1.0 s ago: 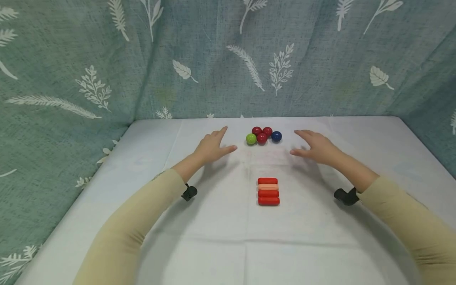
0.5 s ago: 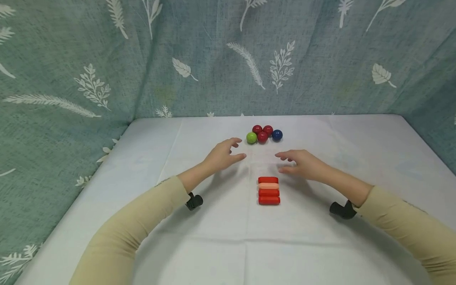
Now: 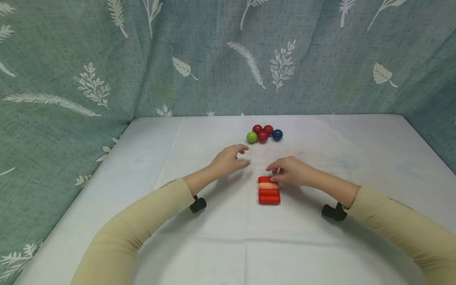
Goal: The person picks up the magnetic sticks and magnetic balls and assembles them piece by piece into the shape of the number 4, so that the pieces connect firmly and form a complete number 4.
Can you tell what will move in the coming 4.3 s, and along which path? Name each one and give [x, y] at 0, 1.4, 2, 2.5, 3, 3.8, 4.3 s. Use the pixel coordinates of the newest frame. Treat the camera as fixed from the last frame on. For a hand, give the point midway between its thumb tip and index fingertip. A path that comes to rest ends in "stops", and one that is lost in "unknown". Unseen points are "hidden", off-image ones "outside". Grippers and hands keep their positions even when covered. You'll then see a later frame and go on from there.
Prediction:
green magnetic ball: [252, 138] [252, 137] [252, 138] [246, 145] [242, 154] [246, 170] [250, 169]
red magnetic stick: [267, 180] [267, 178] [267, 178] [266, 178] [266, 178] [266, 176] [267, 169]
left hand: [241, 155] [245, 134] [243, 137] [239, 143] [235, 153] [240, 169] [244, 169]

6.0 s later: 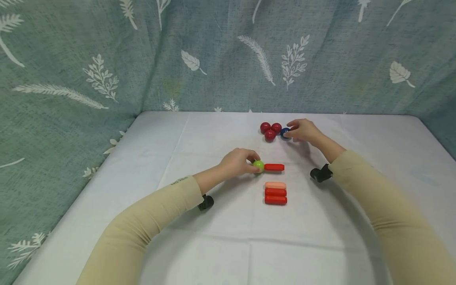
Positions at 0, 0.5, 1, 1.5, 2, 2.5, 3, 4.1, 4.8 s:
blue magnetic ball: [285, 133] [285, 133] [289, 138] [293, 154] [292, 165] [291, 166] [290, 164] [281, 153] [267, 149]
red magnetic stick: [274, 167] [274, 166] [274, 166] [274, 166] [274, 166] [274, 166] [275, 165] [272, 162] [264, 158]
right hand: [277, 130] [275, 131] [278, 136] [283, 153] [283, 164] [280, 166] [280, 163] [274, 151] [276, 170]

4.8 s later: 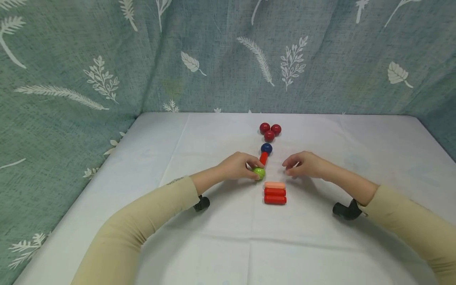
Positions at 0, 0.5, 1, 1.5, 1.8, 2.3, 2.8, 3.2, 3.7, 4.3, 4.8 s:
peach magnetic stick: [275, 185] [275, 185] [274, 185] [275, 183] [275, 183] [275, 182] [276, 173] stops
right hand: [276, 170] [269, 184] [268, 185] [269, 184] [270, 183] [270, 183] [271, 175] [268, 175] [268, 175] [269, 173] [273, 147]

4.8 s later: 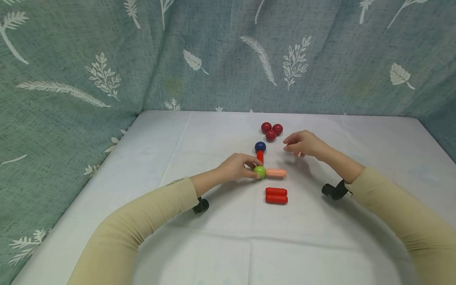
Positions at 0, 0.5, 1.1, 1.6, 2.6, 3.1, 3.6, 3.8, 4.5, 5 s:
dark red magnetic ball: [271, 135] [270, 136] [272, 139] [275, 143] [290, 159] [293, 170] stops
right hand: [275, 147] [264, 134] [262, 138] [264, 142] [280, 158] [283, 170] [283, 174] stops

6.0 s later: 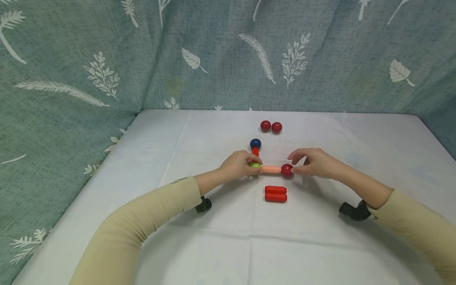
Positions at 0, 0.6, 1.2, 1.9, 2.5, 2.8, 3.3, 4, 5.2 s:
red magnetic stick: [276, 189] [275, 190] [282, 190] [298, 189] [299, 177] [298, 158] [291, 152] [286, 156] [284, 155]
left hand: [254, 169] [254, 168] [261, 169] [265, 170] [265, 170] [265, 170] [264, 170] [267, 170] [273, 168]
right hand: [281, 167] [268, 189] [275, 190] [290, 191] [290, 179] [290, 160] [282, 154] [278, 156] [276, 155]

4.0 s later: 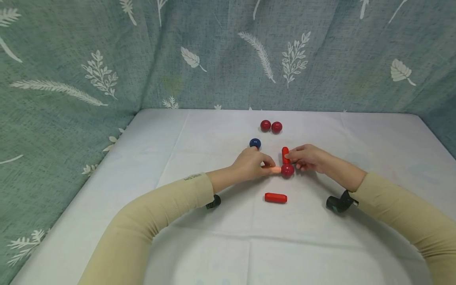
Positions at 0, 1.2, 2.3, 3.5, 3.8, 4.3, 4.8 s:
dark red magnetic ball: [276, 127] [276, 127] [276, 127] [282, 139] [283, 144] stops
right hand: [278, 156] [276, 155] [274, 126] [273, 137] [274, 142] stops

